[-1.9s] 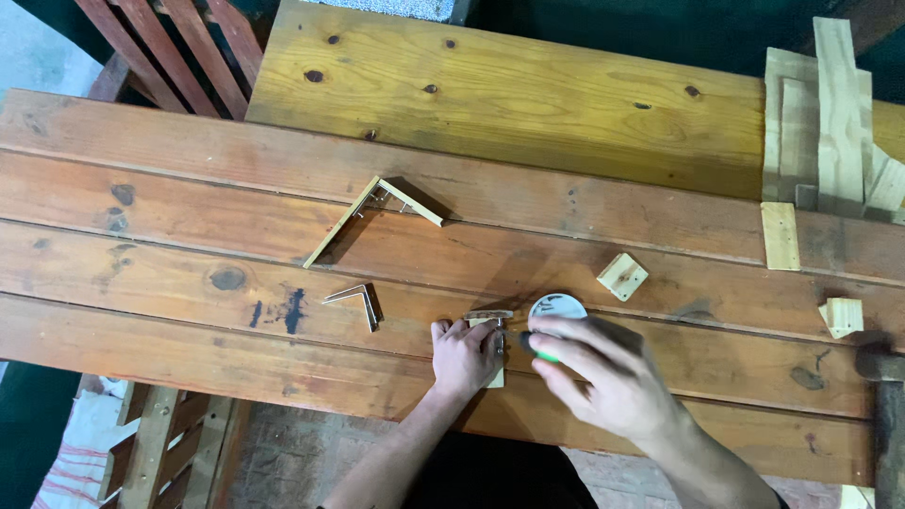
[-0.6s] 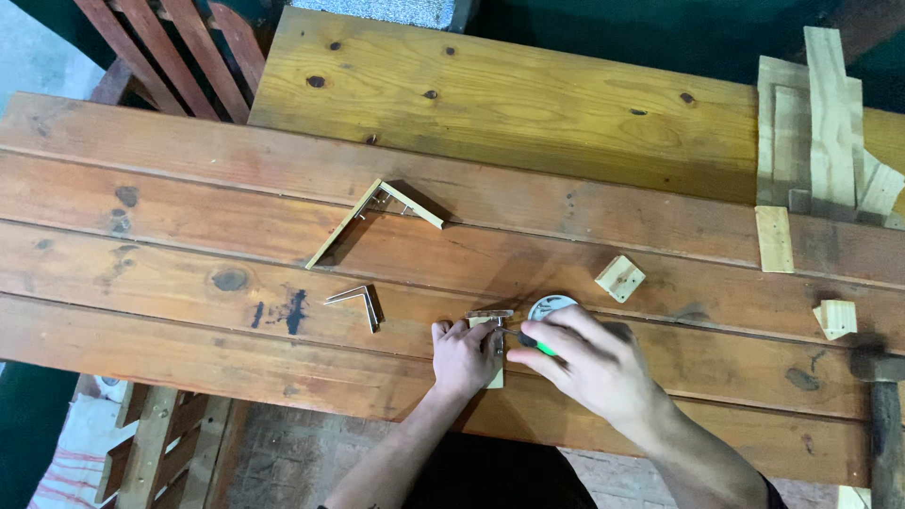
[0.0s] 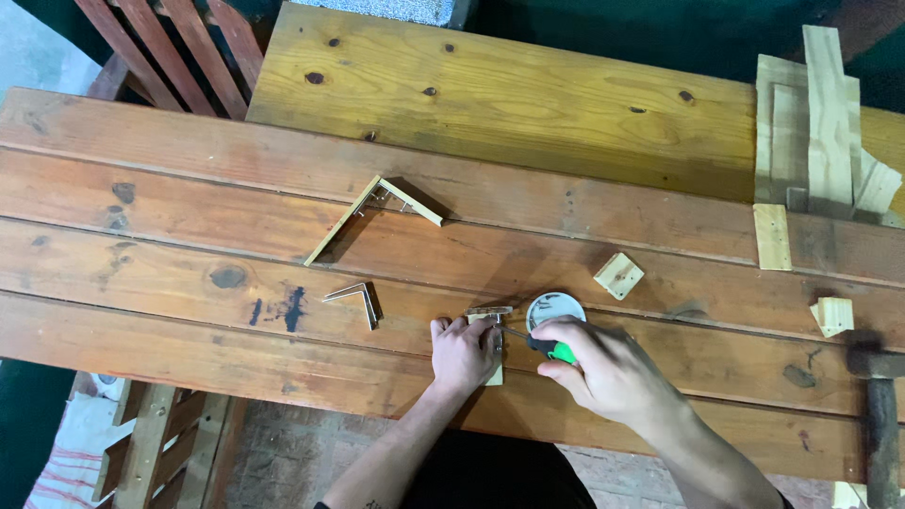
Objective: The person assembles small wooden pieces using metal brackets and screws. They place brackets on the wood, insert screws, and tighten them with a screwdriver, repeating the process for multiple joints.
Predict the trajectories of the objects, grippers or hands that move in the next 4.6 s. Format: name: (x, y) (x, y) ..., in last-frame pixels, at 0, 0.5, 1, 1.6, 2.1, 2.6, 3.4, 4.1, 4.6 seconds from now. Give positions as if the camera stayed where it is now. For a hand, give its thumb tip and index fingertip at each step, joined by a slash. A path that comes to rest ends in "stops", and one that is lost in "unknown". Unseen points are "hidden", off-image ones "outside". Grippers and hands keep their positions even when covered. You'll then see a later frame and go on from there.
screwdriver with green and black handle: (542, 342) (540, 332) (542, 326) (521, 344) (614, 354) (536, 326) (515, 316) stops
left hand: (493, 329)/(497, 324) (495, 329)/(494, 326) (493, 330)/(495, 326) (496, 325)/(494, 326) (493, 327)/(494, 327) (448, 340)/(459, 341) (489, 350)/(498, 333) (478, 380)/(478, 365) (482, 366)/(483, 346)
right hand: (542, 368)/(542, 338) (535, 355)/(549, 325) (540, 336)/(554, 311) (496, 349)/(532, 339) (604, 393)/(648, 370) (527, 364)/(545, 364) (486, 381)/(517, 340) (521, 360)/(527, 341) (514, 350)/(511, 338)

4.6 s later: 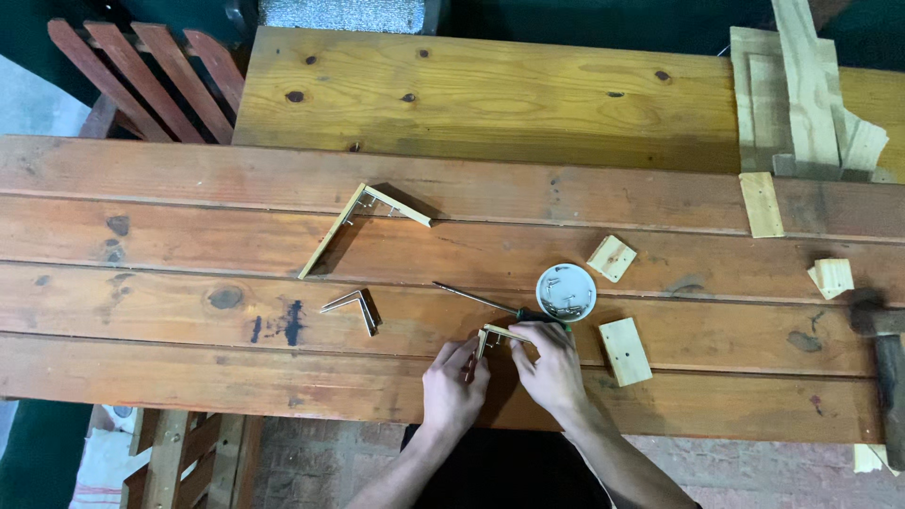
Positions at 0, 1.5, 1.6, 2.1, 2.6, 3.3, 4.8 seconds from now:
L-shaped wooden assembly with metal bracket: (493, 338) (373, 215) (373, 215) (372, 227) stops
rectangular wooden piece with holes: (625, 351) (625, 351) (625, 351) (625, 351) (625, 351) (609, 354) (503, 359)
left hand: (483, 361)/(482, 341) (357, 239)/(362, 226) (349, 229)/(358, 223) (386, 264)/(377, 230) (540, 354)/(538, 315) (593, 343)/(582, 326) (475, 345)/(478, 335)
right hand: (513, 342)/(509, 331) (397, 219)/(386, 214) (395, 223)/(388, 219) (407, 256)/(404, 235) (548, 341)/(557, 320) (626, 375)/(648, 357) (521, 378)/(530, 358)

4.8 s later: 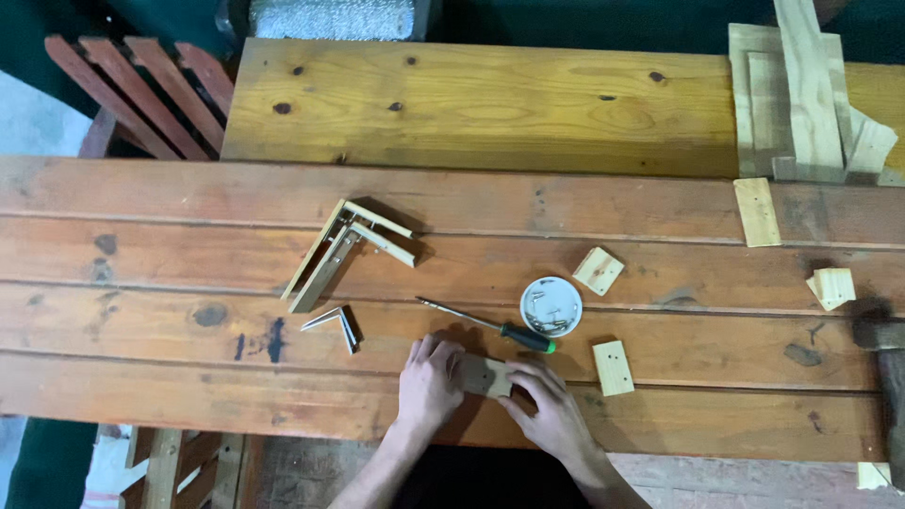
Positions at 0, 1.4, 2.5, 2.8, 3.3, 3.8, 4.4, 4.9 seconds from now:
small square wooden piece with reddish knot: (600, 270) (570, 338) (474, 356) (446, 346) (449, 356) (441, 364) stops
metal corner bracket: (337, 320) (337, 320) (337, 320) (337, 320) (337, 320) (337, 320) (351, 358) (432, 345)
left hand: (454, 362)/(457, 353) (566, 360)/(575, 308) (470, 366)/(467, 347) (437, 349)/(428, 336) (433, 354)/(422, 352) (356, 351)/(349, 347) (311, 392)/(319, 378) (402, 359)/(393, 346)
right hand: (499, 398)/(508, 378) (586, 342)/(581, 342) (481, 386)/(485, 392) (474, 396)/(480, 369) (483, 384)/(484, 361) (388, 368)/(392, 368) (359, 361)/(364, 343) (445, 363)/(453, 355)

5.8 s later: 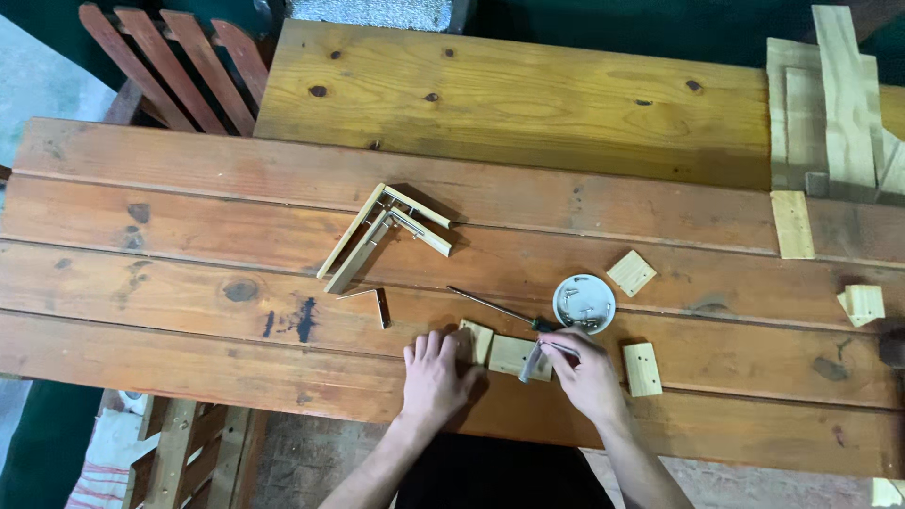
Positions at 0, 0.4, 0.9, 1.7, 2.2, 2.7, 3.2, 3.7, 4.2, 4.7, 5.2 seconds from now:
rectangular wooden piece with holes: (518, 358) (518, 358) (518, 358) (518, 358) (521, 362) (514, 376) (515, 383) (520, 376) (525, 376) (524, 379) (512, 392)
metal corner bracket: (537, 352) (526, 368) (538, 380) (514, 384) (499, 367) (515, 360) (514, 367) (519, 362) (516, 357) (515, 358) (505, 357)
left hand: (486, 371)/(457, 343) (493, 367)/(498, 348) (496, 384)/(505, 371) (511, 397)/(511, 379) (488, 351)/(491, 346) (519, 350)/(522, 340) (508, 365)/(517, 350) (513, 389)/(513, 362) (515, 376)/(529, 358) (512, 375)/(530, 361) (508, 363)/(508, 372)
right hand: (542, 353)/(538, 340) (531, 375)/(532, 365) (526, 401)/(536, 393) (518, 408)/(523, 370) (506, 410)/(516, 379) (517, 349)/(513, 341) (520, 346)/(521, 341) (532, 347)/(538, 341) (515, 343)/(528, 338) (512, 344)/(525, 341) (500, 352)/(511, 347)

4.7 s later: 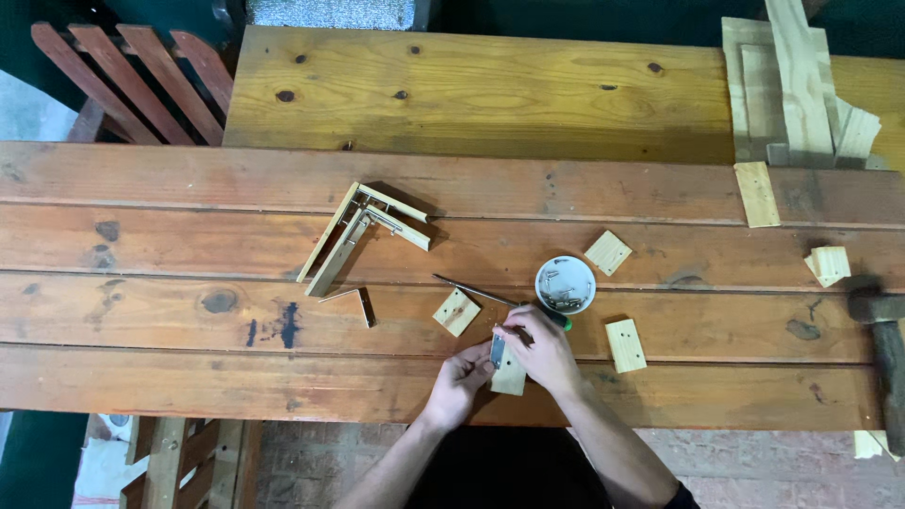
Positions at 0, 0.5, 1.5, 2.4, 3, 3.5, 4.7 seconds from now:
rectangular wooden piece with holes: (509, 365) (498, 379) (435, 382) (452, 384) stops
small square wooden piece with reddish knot: (457, 312) (457, 312) (473, 328) (487, 347) stops
metal corner bracket: (499, 345) (489, 345) (458, 335) (476, 337) stops
left hand: (496, 361)/(513, 346) (493, 351)/(494, 360) (438, 346)/(431, 350) (459, 348)/(460, 347) stops
right hand: (495, 331)/(507, 327) (484, 341)/(494, 335) (477, 339)/(489, 315) (493, 354)/(490, 333) stops

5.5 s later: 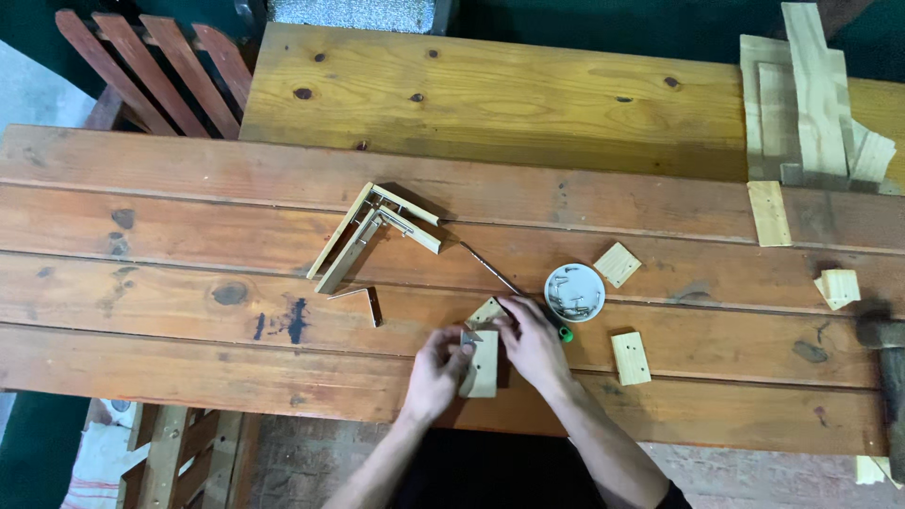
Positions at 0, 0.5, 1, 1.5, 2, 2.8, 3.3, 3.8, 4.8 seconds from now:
rectangular wooden piece with holes: (481, 363) (511, 379) (516, 375) (517, 377) (517, 366) stops
metal corner bracket: (468, 341) (505, 350) (506, 355) (508, 360) (506, 348) stops
left hand: (468, 347)/(465, 327) (507, 358)/(504, 347) (510, 388)/(495, 362) (490, 366)/(493, 335) (516, 389)/(508, 366) (514, 391)/(505, 357) (496, 367)/(501, 354) (495, 369)/(498, 355) (507, 369)/(505, 350)
right hand: (500, 328)/(500, 300) (512, 350)/(503, 335) (509, 344)/(507, 336) (507, 349)/(510, 342) (504, 337)/(507, 332) (522, 352)/(526, 328) (588, 301)/(587, 291) (562, 333)/(564, 327) (515, 374)/(509, 369)

